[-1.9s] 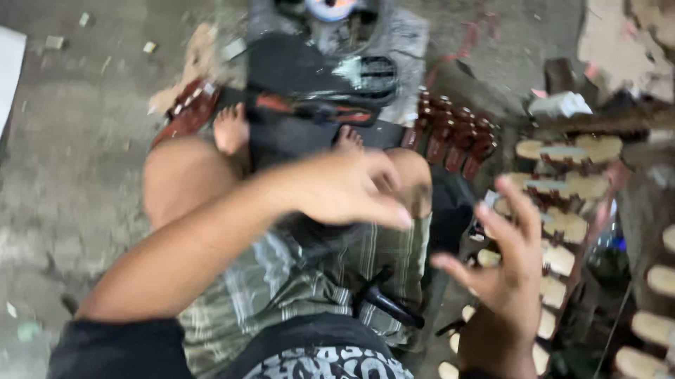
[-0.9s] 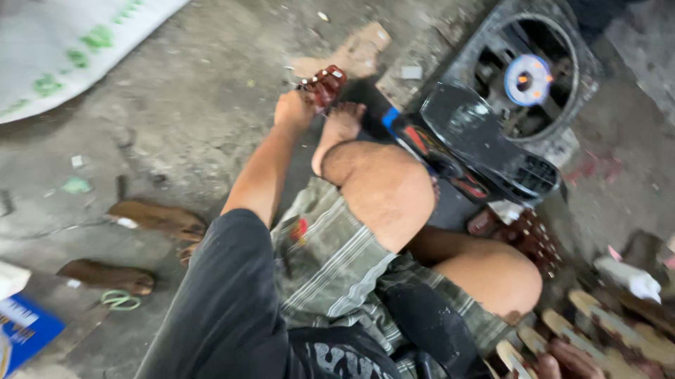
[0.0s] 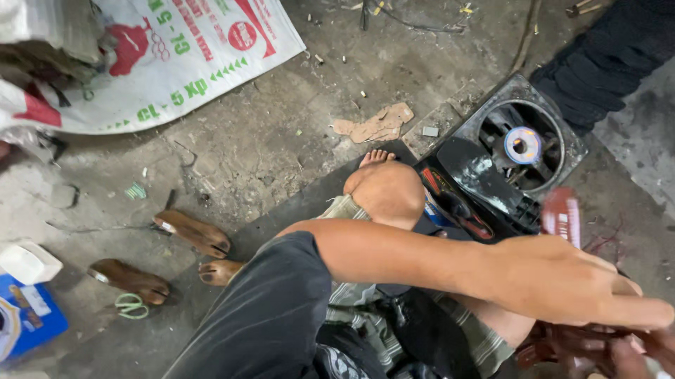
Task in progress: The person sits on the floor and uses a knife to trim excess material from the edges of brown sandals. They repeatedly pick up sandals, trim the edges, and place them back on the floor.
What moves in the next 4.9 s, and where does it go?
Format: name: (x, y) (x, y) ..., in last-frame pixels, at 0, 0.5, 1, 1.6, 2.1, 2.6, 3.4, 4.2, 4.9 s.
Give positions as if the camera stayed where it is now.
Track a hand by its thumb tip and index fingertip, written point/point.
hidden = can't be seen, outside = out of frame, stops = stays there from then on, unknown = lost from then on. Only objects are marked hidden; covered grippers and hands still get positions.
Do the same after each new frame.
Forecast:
brown strappy sandal: (575, 284) (550, 241) (580, 170) (544, 127) (599, 185) (530, 282) (478, 316) (469, 301) (495, 322)
black rubber sole: (430, 333) (430, 333) (430, 333) (430, 333) (430, 333) (430, 333) (490, 369) outside (479, 347)
left hand: (605, 314)/(644, 317) (573, 269)/(595, 254) (526, 248)/(532, 224) (533, 255)/(540, 228) (563, 202)/(540, 141) (555, 223)/(557, 195) (517, 285)/(538, 247) (477, 276)/(495, 251) (467, 293)/(517, 287)
right hand: (606, 325)/(636, 313) (615, 290)/(635, 279) (614, 195)/(634, 182) (569, 144)/(583, 129) (626, 219)/(648, 203) (543, 348)/(530, 325) (497, 366)/(502, 349) outside/(508, 354) (479, 341)/(499, 321)

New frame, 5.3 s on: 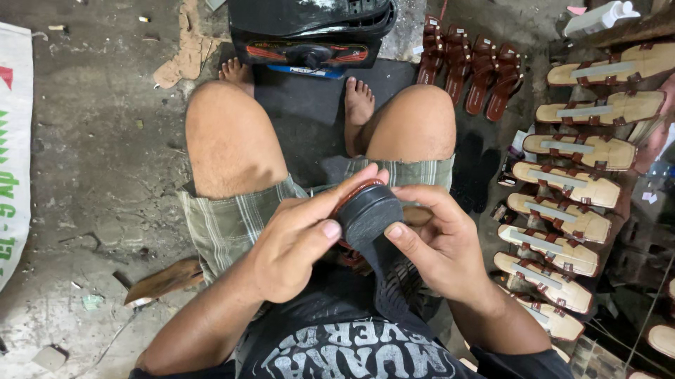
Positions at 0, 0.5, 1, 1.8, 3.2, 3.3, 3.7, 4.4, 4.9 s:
brown strappy sandal: (353, 251) (345, 204) (372, 199) (396, 192) (412, 211) (410, 202) (407, 198) (418, 211) (369, 223)
black rubber sole: (384, 253) (385, 250) (357, 225) (417, 218) (425, 240) (420, 231) (407, 230) (420, 247) (369, 199)
left hand: (342, 227)/(369, 166) (363, 227)/(367, 179) (303, 198)/(309, 161) (385, 242)/(372, 223) (406, 239)/(410, 211) (400, 229)/(403, 207) (377, 215)/(382, 197) (409, 225)/(420, 205) (280, 159)/(272, 135)
right hand: (394, 231)/(395, 194) (385, 240)/(386, 203) (396, 265)/(396, 231) (448, 187)/(457, 178) (431, 227)/(440, 216) (434, 227)/(446, 211) (439, 207)/(440, 198) (436, 224)/(452, 192) (425, 229)/(441, 197)

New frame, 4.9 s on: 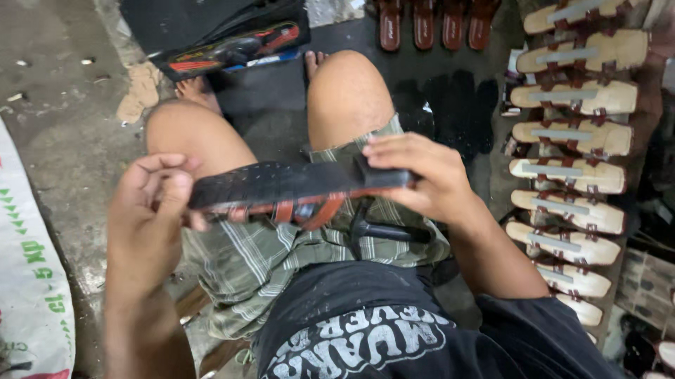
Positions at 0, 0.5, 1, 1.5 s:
brown strappy sandal: (301, 208) (257, 184) (350, 163) (340, 165)
black rubber sole: (295, 183) (319, 160) (346, 153) (351, 153)
left hand: (182, 171)/(170, 149) (366, 170)/(367, 150) (366, 169)/(358, 155) (359, 169)/(351, 154)
right hand: (371, 196)/(374, 158) (373, 174)/(379, 145) (388, 175)/(388, 145) (405, 170)/(397, 144)

